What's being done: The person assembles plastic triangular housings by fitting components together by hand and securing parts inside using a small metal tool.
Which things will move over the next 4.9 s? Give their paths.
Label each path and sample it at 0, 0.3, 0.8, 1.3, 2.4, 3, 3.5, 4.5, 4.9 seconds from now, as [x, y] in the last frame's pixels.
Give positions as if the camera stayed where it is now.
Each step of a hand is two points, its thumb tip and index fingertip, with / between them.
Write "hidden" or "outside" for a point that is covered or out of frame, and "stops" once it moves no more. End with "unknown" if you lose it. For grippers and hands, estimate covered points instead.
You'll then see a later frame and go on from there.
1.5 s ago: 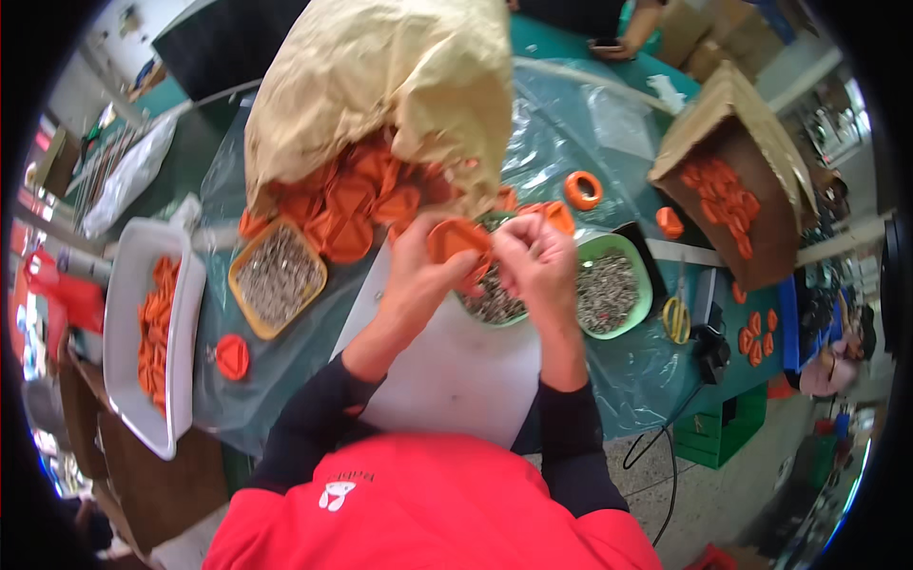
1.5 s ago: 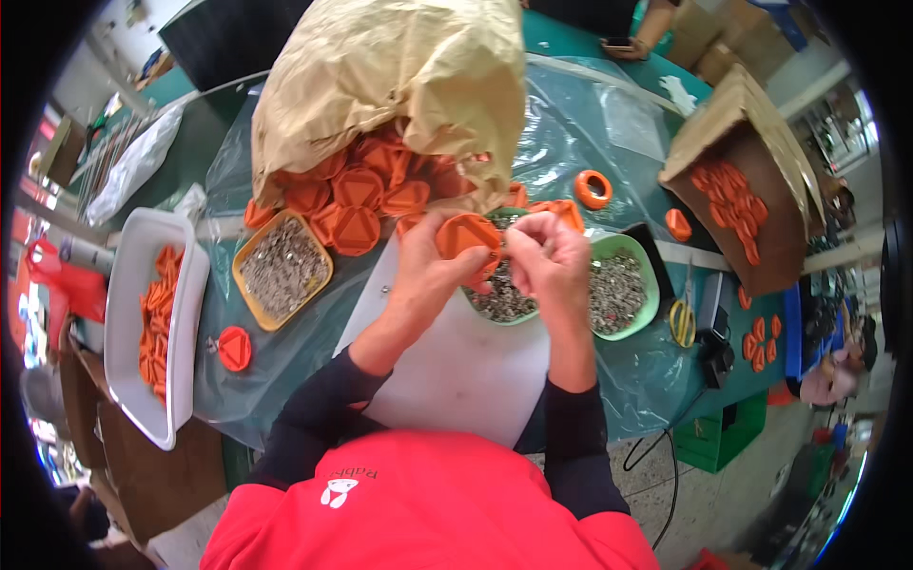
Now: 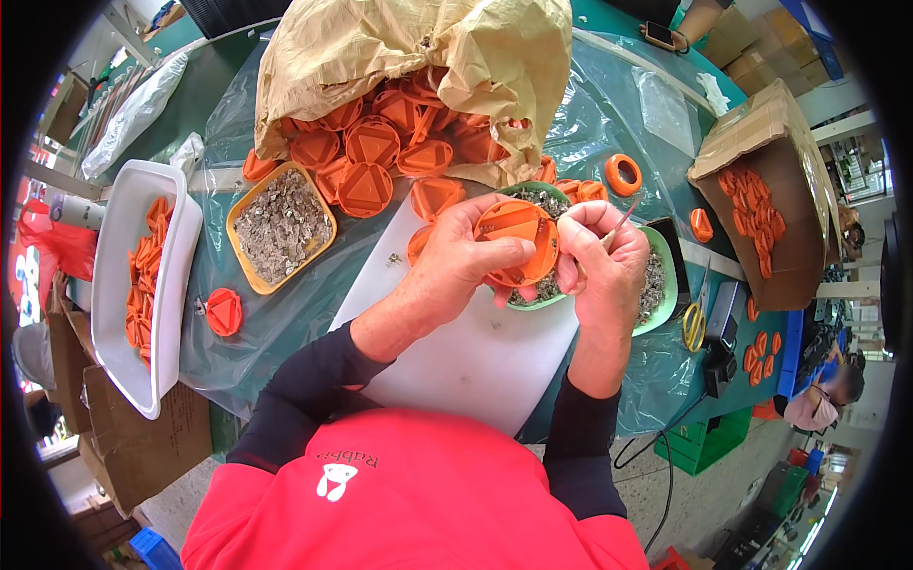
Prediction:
orange round plastic housing with triangle: [516, 241] [522, 224] [523, 235] [514, 216] [536, 219] [552, 227] [550, 231] stops
left hand: [537, 247]/[532, 217] [539, 240]/[526, 190] [520, 234]/[545, 189] [523, 225]/[529, 178] [555, 226]/[552, 193] [558, 221]/[566, 216] [564, 241]/[566, 206] [564, 248]/[568, 209] [563, 250]/[566, 210]
right hand: [570, 219]/[570, 226] [574, 222]/[575, 228] [571, 225]/[573, 229] [555, 222]/[557, 229] [579, 211]/[578, 212] [592, 213]/[590, 222] [586, 217]/[586, 222] stops

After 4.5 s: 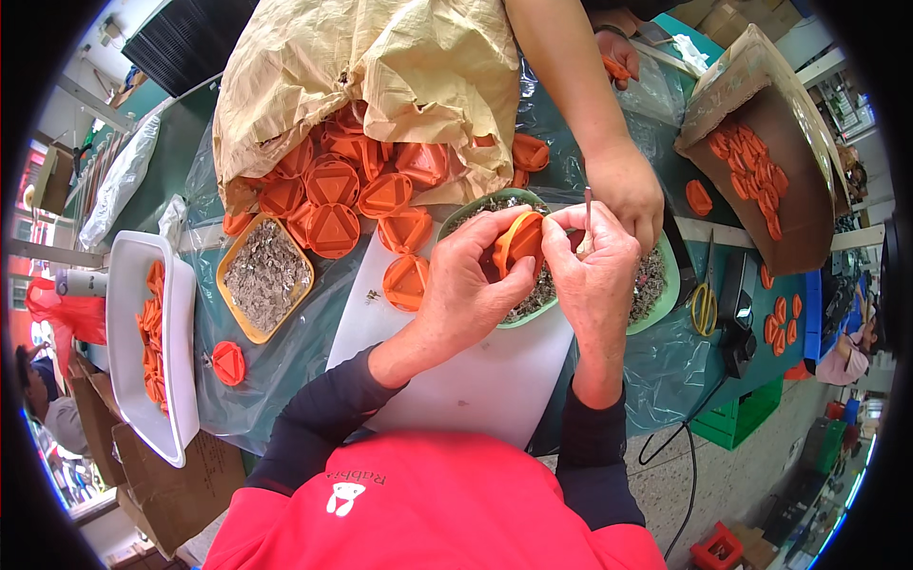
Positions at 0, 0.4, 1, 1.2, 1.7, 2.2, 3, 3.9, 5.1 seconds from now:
small metal tool with wrapped handle: [586, 237] [593, 234] [593, 234] [593, 233] [591, 232] [588, 229] [577, 223] stops

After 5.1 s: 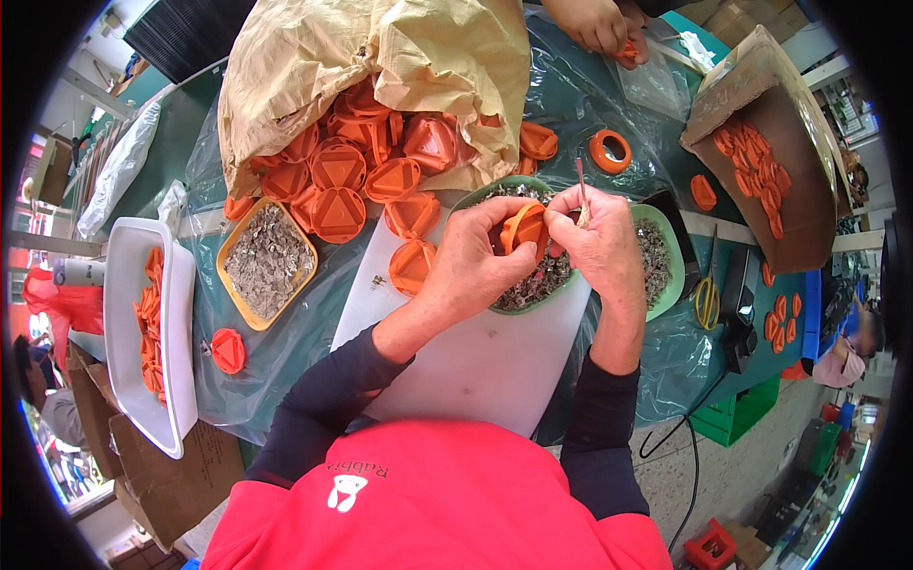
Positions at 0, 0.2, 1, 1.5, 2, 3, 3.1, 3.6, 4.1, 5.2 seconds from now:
orange round plastic housing with triangle: [525, 231] [523, 230] [525, 232] [516, 225] [509, 219] [504, 224] [504, 224] [502, 226] [502, 227] [517, 221]
left hand: [539, 245]/[541, 211] [536, 243]/[538, 216] [536, 239]/[541, 211] [522, 226]/[531, 208] [510, 214]/[525, 199] [514, 226]/[517, 203] [514, 226]/[518, 204] [508, 223]/[515, 206] [509, 225]/[515, 206] [527, 230]/[528, 195]
right hand: [555, 215]/[555, 217] [550, 212]/[554, 216] [552, 208]/[556, 211] [554, 201]/[551, 204] [554, 202]/[549, 208] [532, 199]/[534, 205] [532, 199]/[534, 207] [535, 193]/[535, 210] [539, 196]/[536, 213] [553, 204]/[558, 202]

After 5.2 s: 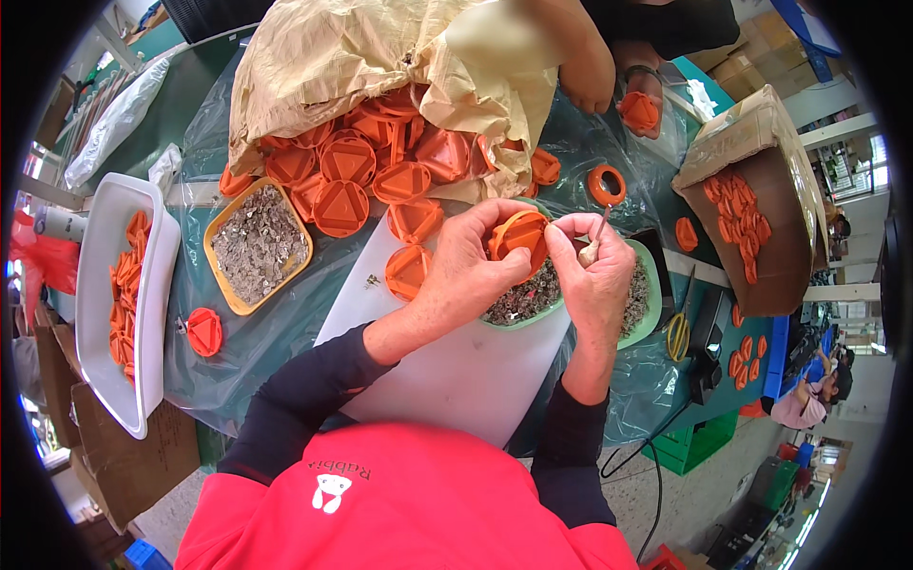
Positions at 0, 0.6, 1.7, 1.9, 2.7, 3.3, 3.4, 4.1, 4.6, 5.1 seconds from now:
small metal tool with wrapped handle: [592, 247] [578, 242] [581, 236] [581, 234] [585, 236] [591, 236] [591, 236] [606, 241] [602, 246] [610, 225]
left hand: [531, 251]/[535, 218] [533, 256]/[537, 220] [532, 259]/[537, 237] [532, 258]/[539, 232] [534, 254]/[537, 228] [529, 250]/[533, 232] [528, 249]/[533, 233] [526, 250]/[539, 223] [535, 246]/[546, 223] [528, 246]/[537, 225]

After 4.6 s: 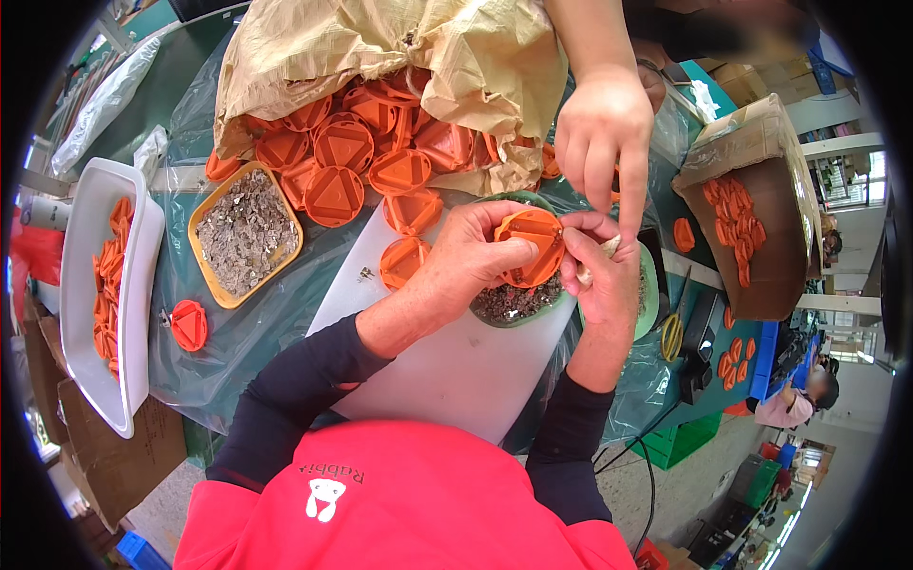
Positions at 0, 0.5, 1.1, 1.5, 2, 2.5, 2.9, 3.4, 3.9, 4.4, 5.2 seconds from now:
orange round plastic housing with triangle: [529, 247] [527, 247] [528, 246] [528, 246] [526, 243] [533, 245] [528, 248] [520, 241] [516, 233] [509, 226] [520, 224]
small metal tool with wrapped handle: [609, 248] [618, 227] hidden hidden hidden hidden hidden hidden hidden hidden hidden
left hand: [543, 246]/[553, 221] [534, 245]/[542, 222] [539, 247]/[551, 228] [550, 247]/[557, 221] [537, 243]/[542, 223] [541, 249]/[541, 213] [532, 249]/[535, 214] [533, 238]/[527, 218] [528, 227]/[534, 214] [519, 223]/[525, 203] [527, 233]/[523, 198]
right hand: [569, 230]/[567, 222] [578, 224]/[569, 219] [564, 227]/[563, 221] [560, 225]/[559, 219] [563, 225]/[557, 211] [562, 222]/[558, 209] [551, 221]/[550, 211] [552, 218]/[544, 206] [553, 214]/[542, 202] [545, 206]/[532, 198] [568, 224]/[563, 216]

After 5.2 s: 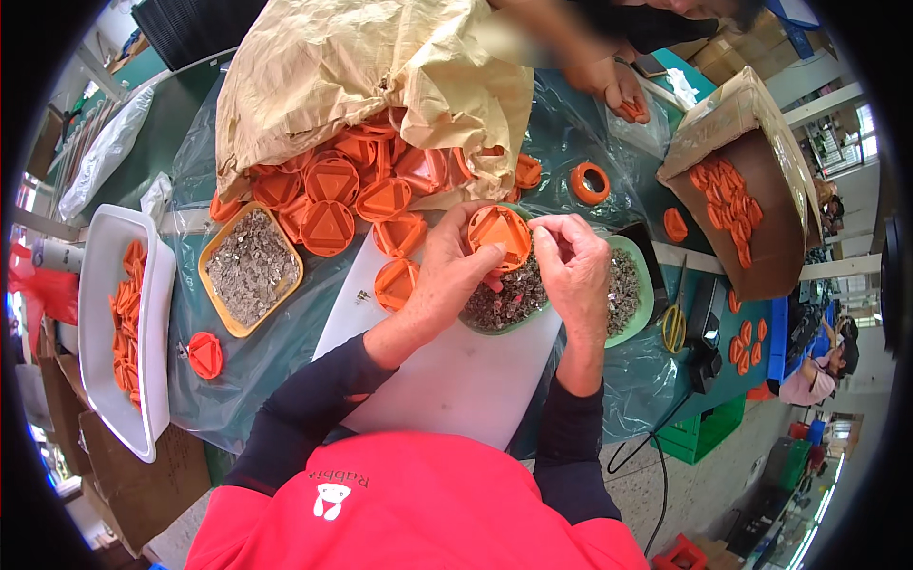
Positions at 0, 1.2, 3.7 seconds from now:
right hand: [545, 232]/[541, 225] [525, 237]/[521, 228] [426, 243]/[433, 220]

